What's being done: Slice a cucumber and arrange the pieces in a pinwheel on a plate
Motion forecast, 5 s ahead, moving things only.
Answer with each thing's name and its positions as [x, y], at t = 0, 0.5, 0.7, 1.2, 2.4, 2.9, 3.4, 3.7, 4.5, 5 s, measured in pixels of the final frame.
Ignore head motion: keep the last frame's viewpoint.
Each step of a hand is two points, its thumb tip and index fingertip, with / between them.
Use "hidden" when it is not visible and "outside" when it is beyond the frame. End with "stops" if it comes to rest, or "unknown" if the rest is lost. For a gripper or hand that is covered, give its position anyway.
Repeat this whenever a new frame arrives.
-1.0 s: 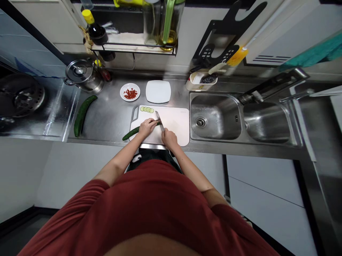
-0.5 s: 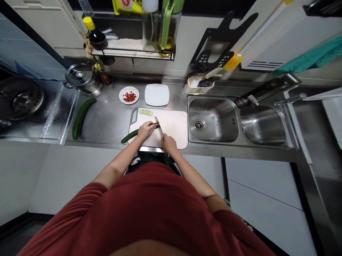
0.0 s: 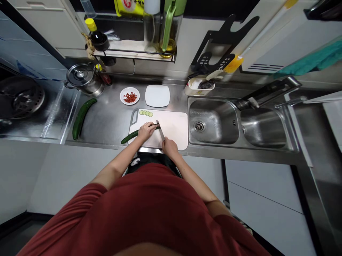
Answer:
steel kitchen cleaver with black handle: [161, 132] [161, 131] [160, 130] [159, 125] [159, 126] [158, 125] [161, 134] [160, 132] [162, 135] [160, 131]
right hand: [164, 142]/[164, 141] [164, 140]/[164, 140] [163, 139]/[163, 139] [162, 135]/[161, 134] [161, 135]/[161, 134] [161, 134]/[161, 134] [164, 143]/[164, 143] [163, 141]/[163, 140] [164, 143]/[164, 143] [163, 140]/[162, 138]

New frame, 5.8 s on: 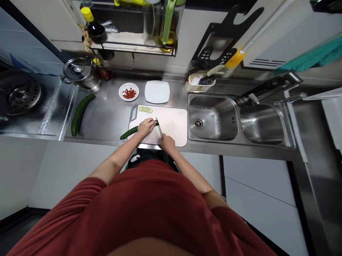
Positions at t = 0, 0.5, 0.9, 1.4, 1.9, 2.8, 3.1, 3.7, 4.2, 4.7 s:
steel kitchen cleaver with black handle: [160, 130] [159, 126] [161, 130] [160, 129] [160, 128] [160, 129] [160, 131] [160, 129] [165, 128] [170, 127]
left hand: [156, 124]/[157, 123] [156, 124]/[157, 123] [156, 124]/[157, 124] [156, 124]/[157, 124] [156, 124]/[157, 124] [156, 124]/[157, 123] [155, 124]/[157, 123] [155, 125]/[157, 123] [155, 124]/[156, 122] [149, 117]/[150, 116]
right hand: [163, 138]/[163, 138] [162, 134]/[162, 134] [164, 138]/[163, 138] [163, 138]/[163, 137] [162, 136]/[162, 135] [163, 136]/[162, 135] [163, 138]/[162, 137] [163, 137]/[163, 136] [169, 137]/[169, 135] [175, 135]/[176, 126]

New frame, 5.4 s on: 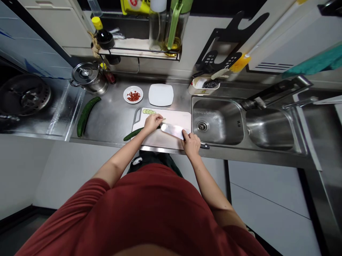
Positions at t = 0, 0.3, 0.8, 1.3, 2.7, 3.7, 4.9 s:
steel kitchen cleaver with black handle: [176, 132] [178, 134] [177, 133] [175, 133] [178, 127] [163, 126] [164, 134]
left hand: [161, 120]/[162, 120] [155, 115]/[157, 114] [155, 115]/[155, 115] [153, 115]/[154, 116] [149, 122]/[149, 121] [158, 127]/[160, 126] [159, 127]/[160, 126]
right hand: [182, 139]/[183, 131] [185, 142]/[186, 133] [184, 141]/[185, 133] [182, 141]/[183, 133] [177, 133]/[177, 137] [166, 135]/[166, 135] [167, 143]/[167, 142]

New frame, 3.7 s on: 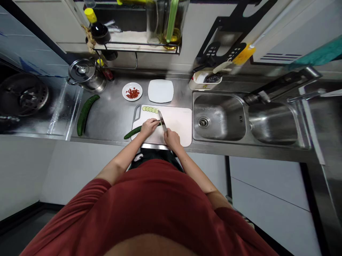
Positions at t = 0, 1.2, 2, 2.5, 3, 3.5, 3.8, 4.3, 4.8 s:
steel kitchen cleaver with black handle: [163, 123] [164, 131] [163, 126] [164, 131] [162, 126] [165, 131] [163, 130] [162, 126] [164, 131]
right hand: [166, 132]/[167, 132] [168, 140]/[167, 139] [166, 135]/[166, 134] [167, 140]/[167, 139] [166, 135]/[165, 134] [167, 140]/[167, 140] [167, 138]/[166, 138] [166, 135]/[166, 135] [167, 139]/[167, 139]

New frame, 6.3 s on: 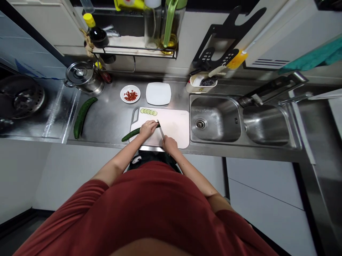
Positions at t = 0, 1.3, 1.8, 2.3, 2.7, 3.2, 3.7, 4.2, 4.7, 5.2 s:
steel kitchen cleaver with black handle: [161, 132] [160, 130] [160, 129] [162, 132] [160, 127] [161, 130] [162, 132] [160, 126] [167, 128] [174, 129]
left hand: [157, 126]/[159, 125] [157, 126]/[159, 125] [157, 126]/[158, 125] [157, 126]/[158, 125] [157, 126]/[158, 125] [157, 126]/[158, 125] [157, 126]/[158, 125] [157, 126]/[158, 125] [156, 127]/[158, 124] [149, 120]/[151, 116]
right hand: [164, 140]/[164, 140] [164, 138]/[163, 137] [164, 137]/[163, 136] [164, 141]/[164, 140] [163, 136]/[163, 135] [164, 139]/[163, 138] [165, 141]/[164, 140] [164, 135]/[163, 134] [171, 137]/[171, 134] [179, 136]/[180, 127]

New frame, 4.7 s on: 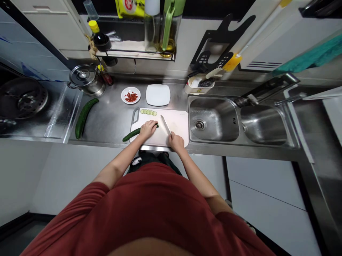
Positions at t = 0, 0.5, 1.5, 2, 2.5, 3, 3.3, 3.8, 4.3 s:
steel kitchen cleaver with black handle: [167, 127] [174, 128] [176, 130] [176, 131] [175, 131] [174, 131] [174, 131] [174, 131] [173, 124]
green cucumber with cut end: [139, 131] [139, 130] [148, 123] [148, 123] [148, 123] [148, 123] [148, 123] [148, 123] [142, 125]
thin round cucumber slice: hidden [164, 121] [159, 117] [157, 114] stops
left hand: [156, 126]/[158, 123] [149, 119]/[151, 116] [158, 117]/[159, 116] [157, 114]/[157, 111] [155, 115]/[158, 115] [154, 115]/[158, 116] [156, 116]/[158, 117] [157, 115]/[158, 115] [155, 124]/[156, 123]
right hand: [170, 136]/[171, 133] [178, 136]/[179, 127] [182, 138]/[183, 130] [182, 139]/[183, 131] [181, 139]/[182, 132] [181, 140]/[182, 132] [180, 140]/[181, 132] [180, 139]/[181, 132] [176, 133]/[177, 131]

